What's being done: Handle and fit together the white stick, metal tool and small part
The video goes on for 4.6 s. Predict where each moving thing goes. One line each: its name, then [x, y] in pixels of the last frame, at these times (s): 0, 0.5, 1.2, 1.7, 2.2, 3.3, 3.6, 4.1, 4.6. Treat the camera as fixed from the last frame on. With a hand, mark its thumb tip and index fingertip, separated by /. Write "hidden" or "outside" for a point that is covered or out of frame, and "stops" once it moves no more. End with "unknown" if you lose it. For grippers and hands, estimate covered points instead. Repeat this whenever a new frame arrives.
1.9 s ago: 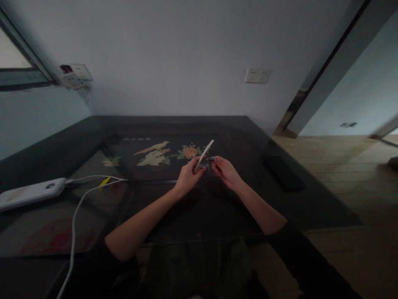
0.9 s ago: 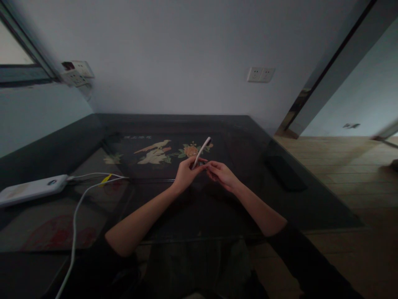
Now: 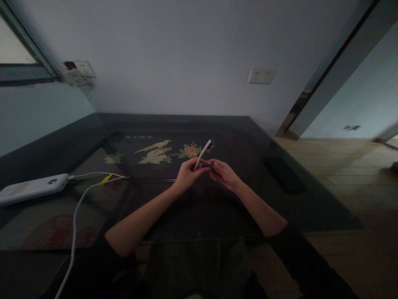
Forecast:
white toothbrush with dark bristles: [201, 155] [200, 156] [203, 151] [209, 158] [210, 160] [211, 161] [214, 163] [210, 161] [211, 160]
small metal razor head plate: [209, 165] [210, 168] [214, 157] [224, 150] stops
left hand: [210, 169]/[208, 166] [209, 170]/[208, 165] [207, 163]/[208, 153] [210, 171]/[210, 153] [209, 172]/[210, 155] [210, 172]/[213, 157] [212, 173]/[214, 157] [211, 172]/[213, 157] [211, 171]/[211, 155]
right hand: [213, 164]/[207, 167] [214, 165]/[205, 171] [218, 159]/[210, 159] [224, 151]/[222, 156] stops

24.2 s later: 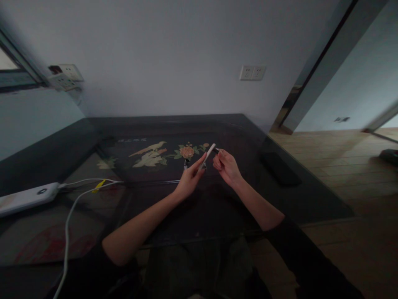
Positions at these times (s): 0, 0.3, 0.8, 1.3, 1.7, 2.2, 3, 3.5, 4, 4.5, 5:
white toothbrush with dark bristles: [205, 159] [210, 162] [204, 158] [211, 161] [195, 151] [179, 154] [178, 163] [174, 167] stops
small metal razor head plate: [217, 149] [215, 149] [217, 150] [217, 148] [216, 148] [212, 151] [209, 155] [201, 164] [202, 165] [202, 164] [207, 160]
left hand: [206, 170]/[206, 154] [208, 174]/[211, 157] [204, 169]/[207, 154] [209, 174]/[212, 157] [196, 159]/[194, 154] [178, 157]/[180, 162] [178, 161]/[180, 156] [200, 169]/[203, 165] [201, 167]/[201, 164] [201, 167]/[199, 163] [198, 169]/[199, 161]
right hand: [218, 152]/[215, 154] [219, 151]/[214, 151] [218, 151]/[215, 154] [219, 151]/[215, 151] [219, 150]/[215, 150] [214, 152]/[212, 155] [209, 156]/[208, 157] [199, 167]/[200, 166] [203, 161]/[203, 169] [203, 163]/[205, 167] [207, 159]/[210, 162]

